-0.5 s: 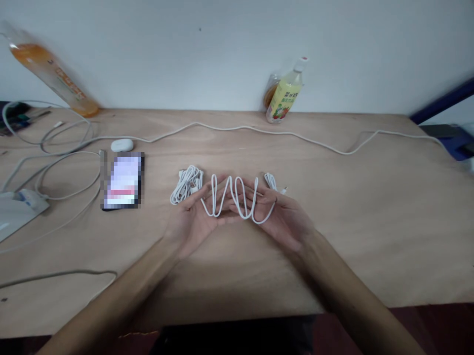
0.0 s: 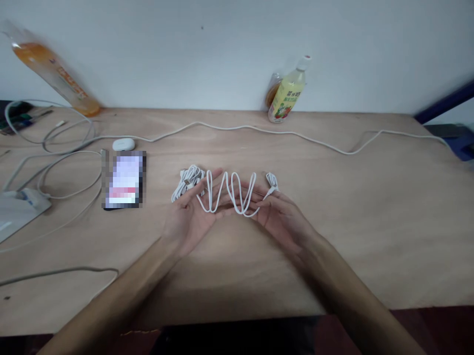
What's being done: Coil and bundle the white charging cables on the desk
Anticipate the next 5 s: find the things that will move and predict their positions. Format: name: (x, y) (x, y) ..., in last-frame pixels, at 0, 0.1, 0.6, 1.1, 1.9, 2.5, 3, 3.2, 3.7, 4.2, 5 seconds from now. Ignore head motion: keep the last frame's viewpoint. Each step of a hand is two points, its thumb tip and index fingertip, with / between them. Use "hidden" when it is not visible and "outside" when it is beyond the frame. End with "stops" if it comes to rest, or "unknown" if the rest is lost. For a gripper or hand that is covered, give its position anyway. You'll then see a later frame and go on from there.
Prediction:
left hand: (206, 180)/(223, 167) (207, 180)/(225, 168) (210, 180)/(227, 172) (233, 198)/(226, 173) (236, 200)/(230, 177) (228, 194)/(234, 180) (230, 196)/(236, 189) (231, 195)/(236, 191) (225, 194)/(234, 190) (214, 185)/(232, 186) (217, 187)/(238, 187)
right hand: (250, 203)/(238, 184) (249, 198)/(239, 184) (240, 196)/(235, 186) (236, 201)/(230, 189) (230, 209)/(231, 193) (233, 200)/(228, 191) (235, 198)/(226, 198) stops

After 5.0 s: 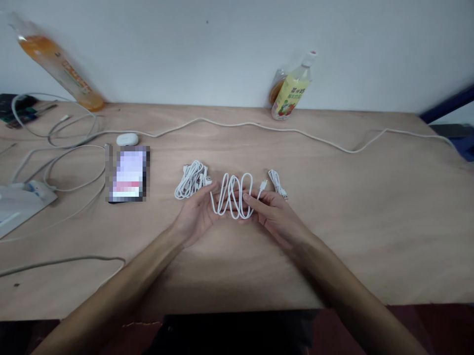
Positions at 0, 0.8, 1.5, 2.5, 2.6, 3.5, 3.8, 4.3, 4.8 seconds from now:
left hand: (220, 182)/(241, 182) (236, 195)/(237, 187) (233, 192)/(239, 180) (226, 188)/(234, 175) (226, 188)/(234, 175) (214, 178)/(230, 169) (215, 181)/(230, 173) (239, 201)/(236, 193) (248, 222)/(240, 211)
right hand: (237, 194)/(227, 196) (237, 194)/(227, 196) (242, 188)/(235, 194) (243, 191)/(238, 193) (243, 190)/(238, 192) (256, 177)/(247, 187) (259, 177)/(249, 186) (243, 194)/(228, 193) (234, 204)/(235, 191)

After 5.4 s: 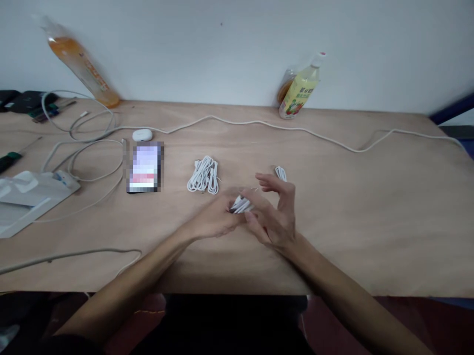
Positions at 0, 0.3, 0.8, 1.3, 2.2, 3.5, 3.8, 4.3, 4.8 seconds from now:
white charging cable: (240, 205) (239, 218) (251, 198) hidden hidden (255, 206) (252, 207) (256, 211) (256, 208)
left hand: (253, 218)/(253, 218) (252, 230)/(251, 232) (247, 182)/(244, 205) (248, 188)/(236, 215) (248, 200)/(251, 206) (257, 206)/(251, 202) (254, 208)/(252, 205) (259, 215)/(253, 224) (258, 210)/(259, 217)
right hand: (247, 209)/(235, 197) (244, 211)/(243, 216) (254, 182)/(253, 197) (244, 197)/(249, 210) (256, 187)/(254, 208) (252, 187)/(265, 211) (255, 189)/(261, 214) (262, 196)/(261, 218) (259, 190)/(258, 210)

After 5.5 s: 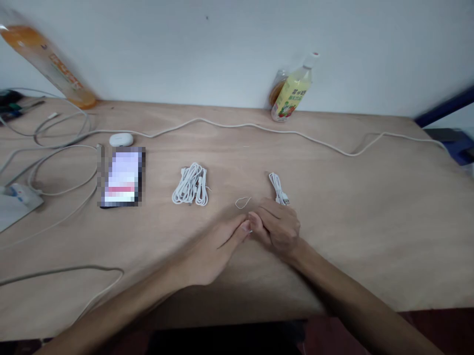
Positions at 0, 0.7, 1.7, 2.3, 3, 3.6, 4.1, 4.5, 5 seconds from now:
white charging cable: (250, 230) (246, 240) (247, 228) (252, 228) (248, 225) (249, 223) (249, 212) (218, 184) (223, 187)
left hand: (253, 222)/(253, 241) (262, 223)/(253, 248) (248, 228)/(250, 231) (252, 222)/(265, 227) (245, 226)/(242, 223) (242, 222)/(242, 223) (239, 219)/(243, 222) (215, 193)/(214, 209) (219, 196)/(220, 210)
right hand: (252, 210)/(251, 231) (251, 212)/(253, 235) (252, 203)/(256, 232) (252, 204)/(254, 230) (247, 200)/(259, 229) (245, 198)/(263, 225) (259, 193)/(243, 210) (240, 205)/(238, 206) (242, 201)/(240, 206)

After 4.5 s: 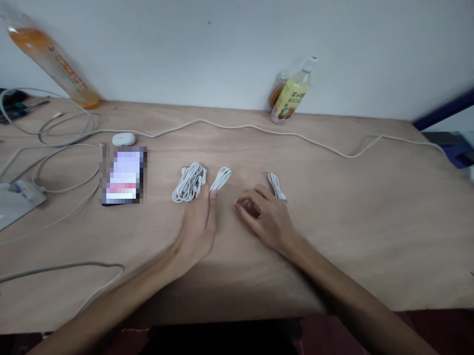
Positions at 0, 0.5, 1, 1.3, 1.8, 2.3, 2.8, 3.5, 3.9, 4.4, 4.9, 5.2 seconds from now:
white charging cable: (218, 183) (223, 186) (221, 184) (228, 186) (227, 185) (229, 187) (240, 195) (243, 198) (245, 201) (234, 197) (240, 202) (240, 202)
white twist tie: (240, 199) (239, 197) (235, 199) (236, 201) (236, 201) (236, 204) (236, 205) (236, 199) (236, 200) (244, 203) (246, 208) (241, 212)
left hand: (214, 192)/(213, 207) (219, 195)/(219, 209) (222, 189)/(217, 209) (233, 190)/(221, 212) (234, 188)/(221, 210) (237, 190)/(224, 212) (243, 201)/(234, 221) (240, 204)/(240, 223) (243, 203)/(232, 229) (236, 195)/(215, 225) (242, 197)/(218, 225) (244, 197)/(219, 224)
right hand: (239, 204)/(237, 205) (241, 201)/(239, 205) (243, 201)/(241, 208) (245, 204)/(242, 211) (244, 210)/(242, 213) (244, 209)/(242, 213) (245, 209)/(244, 212) (245, 207)/(243, 207) (245, 208)/(249, 212) (245, 206)/(237, 195) (247, 195)/(246, 215) (237, 201)/(242, 220)

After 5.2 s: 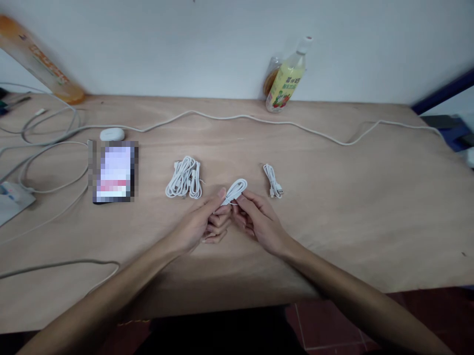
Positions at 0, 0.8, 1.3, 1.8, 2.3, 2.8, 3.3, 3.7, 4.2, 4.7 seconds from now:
white charging cable: (233, 194) (226, 195) (226, 197) (229, 201) (241, 198) (231, 192) (229, 202) (233, 200) (233, 198) (231, 206)
left hand: (236, 189)/(212, 218) (227, 191)/(212, 216) (223, 194)/(214, 217) (234, 190)/(228, 192) (237, 211)/(248, 191) (239, 195)/(238, 197) (239, 195)/(238, 203) (242, 200)/(245, 192) (245, 203)/(243, 195) (242, 205)/(243, 201)
right hand: (229, 193)/(236, 212) (235, 198)/(232, 209) (236, 205)/(227, 204) (241, 202)/(230, 209) (245, 190)/(249, 204) (238, 198)/(247, 211) (235, 202)/(242, 218) (238, 201)/(244, 215) (239, 200)/(239, 211) (237, 206)/(231, 211)

